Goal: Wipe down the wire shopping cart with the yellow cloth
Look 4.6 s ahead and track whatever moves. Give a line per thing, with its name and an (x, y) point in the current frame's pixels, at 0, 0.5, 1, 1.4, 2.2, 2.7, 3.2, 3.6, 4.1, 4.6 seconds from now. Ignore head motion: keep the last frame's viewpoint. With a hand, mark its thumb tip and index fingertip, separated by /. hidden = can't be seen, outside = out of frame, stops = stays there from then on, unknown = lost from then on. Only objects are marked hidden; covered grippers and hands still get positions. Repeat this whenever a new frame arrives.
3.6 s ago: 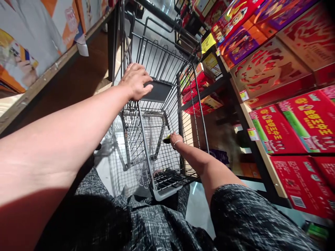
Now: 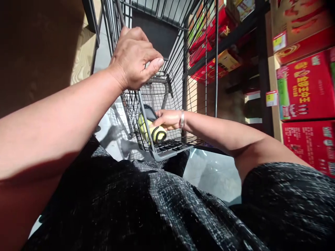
wire shopping cart: (165, 80) (162, 80) (164, 79) (168, 81) (167, 82) (172, 79) (198, 92) (215, 100) (222, 115) (244, 125)
yellow cloth: (152, 128) (161, 132) (169, 136) (175, 139) (191, 126) (206, 119) (215, 83) (212, 93) (222, 102) (144, 90)
left hand: (165, 62)/(159, 63) (165, 64)/(162, 64) (166, 62)/(159, 62) (167, 62)/(154, 65) (169, 81)/(156, 88) (199, 100)/(183, 100) (209, 92)/(210, 84) (133, 4)/outside (134, 70)/(160, 19) unknown

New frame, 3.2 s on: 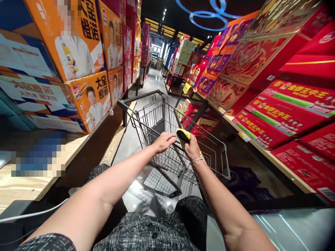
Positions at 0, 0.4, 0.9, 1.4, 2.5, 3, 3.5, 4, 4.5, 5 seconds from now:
wire shopping cart: (170, 139) (178, 141) (181, 146) (192, 148) (188, 145) (184, 143) (171, 143) (161, 144) (158, 143) (161, 139)
yellow cloth: (183, 135) (186, 140) (194, 144) (144, 141) (170, 143) (198, 148) (146, 156) (152, 176) (149, 156) (152, 151)
left hand: (175, 139)/(177, 136) (142, 121)/(141, 112) (141, 136)/(148, 124) unknown
right hand: (187, 142)/(187, 134) (190, 147)/(192, 137) (196, 154)/(199, 142) (145, 148)/(138, 145) (178, 151)/(172, 142) (200, 160)/(200, 148) (151, 159)/(145, 156) (155, 171)/(153, 172) (154, 161)/(148, 159) (160, 160)/(154, 152)

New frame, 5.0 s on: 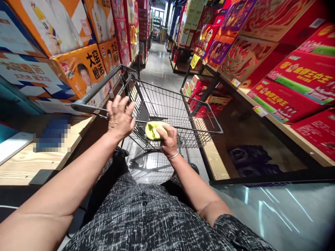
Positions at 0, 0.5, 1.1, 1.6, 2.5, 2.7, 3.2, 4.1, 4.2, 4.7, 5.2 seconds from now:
yellow cloth: (155, 130) (188, 128) (150, 122) (168, 147) (168, 142) (175, 126) (206, 127) (181, 144) (185, 142) (195, 143) (210, 123)
left hand: (134, 119)/(135, 104) (142, 129)/(144, 118) (141, 130)/(144, 118) (143, 128)/(145, 120) (159, 132)/(163, 122) (160, 130)/(163, 122) (160, 130)/(163, 123) (163, 132)/(169, 122) (168, 133)/(175, 123) (176, 138)/(181, 124) (178, 138)/(182, 124)
right hand: (163, 139)/(156, 131) (195, 138)/(190, 127) (157, 131)/(150, 123) (174, 150)/(169, 146) (177, 147)/(171, 140) (182, 134)/(176, 126) (212, 135)/(207, 126) (187, 150)/(183, 144) (192, 146)/(189, 139) (194, 147)/(195, 142) (207, 132)/(209, 124)

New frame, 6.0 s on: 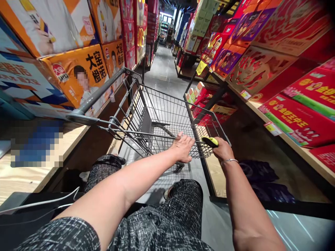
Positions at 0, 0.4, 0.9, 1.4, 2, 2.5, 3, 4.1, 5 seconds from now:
wire shopping cart: (160, 125) (164, 120) (172, 114) (175, 113) (174, 116) (171, 117) (169, 121) (167, 124) (164, 121)
yellow cloth: (210, 142) (211, 140) (192, 131) (188, 145) (172, 157) (177, 152) (179, 165) (156, 165) (147, 158)
left hand: (191, 157)/(193, 142) (193, 150)/(195, 137) (178, 132)/(182, 124) (175, 124)/(171, 122) (172, 126)/(169, 126) (171, 124)/(165, 124) (174, 140)/(175, 137) (164, 151)/(162, 147) (154, 129)/(154, 135)
right hand: (215, 148)/(210, 142) (216, 147)/(212, 141) (197, 141)/(195, 129) (192, 154)/(185, 145) (168, 162)/(166, 160) (180, 158)/(172, 154) (193, 175)/(180, 160) (156, 176)/(148, 171) (150, 164)/(145, 161)

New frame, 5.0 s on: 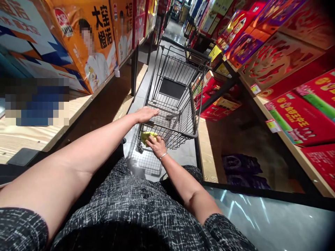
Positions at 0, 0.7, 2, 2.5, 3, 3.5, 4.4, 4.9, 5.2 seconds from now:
wire shopping cart: (170, 103) (169, 102) (170, 100) (167, 102) (169, 101) (167, 99) (164, 101) (171, 103) (180, 106)
yellow cloth: (148, 138) (161, 128) (155, 146) (168, 130) (163, 135) (171, 139) (178, 116) (172, 125) (172, 125)
left hand: (159, 110)/(158, 116) (159, 115)/(155, 117) (160, 120)/(156, 120) (156, 117)/(154, 118) (170, 124)/(171, 122) (168, 122)/(166, 123) (158, 125)/(155, 126) (160, 123)/(156, 124) (165, 125)/(164, 127)
right hand: (150, 144)/(145, 141) (162, 135)/(158, 131) (158, 147)/(153, 146) (177, 132)/(169, 128) (166, 140)/(162, 137) (178, 141)/(171, 136) (183, 115)/(178, 114) (176, 128)/(173, 125) (175, 126)/(171, 125)

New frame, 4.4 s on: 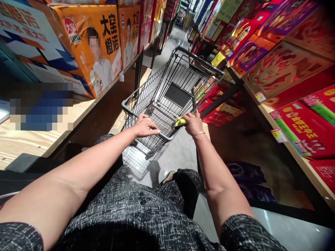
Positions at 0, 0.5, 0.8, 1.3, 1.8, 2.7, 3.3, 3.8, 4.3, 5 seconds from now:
wire shopping cart: (167, 107) (175, 110) (184, 113) (191, 119) (197, 125) (199, 131) (196, 129) (198, 128) (195, 129) (192, 130)
yellow cloth: (181, 122) (175, 131) (175, 131) (156, 147) (177, 131) (179, 127) (151, 150) (177, 129) (182, 136) (155, 132)
left hand: (160, 131)/(157, 132) (163, 129)/(158, 129) (167, 131)/(166, 133) (162, 120)/(164, 126) (159, 124)/(162, 128) (174, 119)/(184, 140) (160, 123)/(164, 131) (153, 116)/(155, 124) unknown
right hand: (186, 121)/(181, 120) (179, 135)/(176, 131) (178, 133)/(174, 131) (160, 152)/(155, 150) (180, 138)/(180, 130) (169, 134)/(180, 117) (148, 153)/(143, 151) (173, 131)/(172, 124) (178, 141)/(175, 135) (148, 140)/(144, 134)

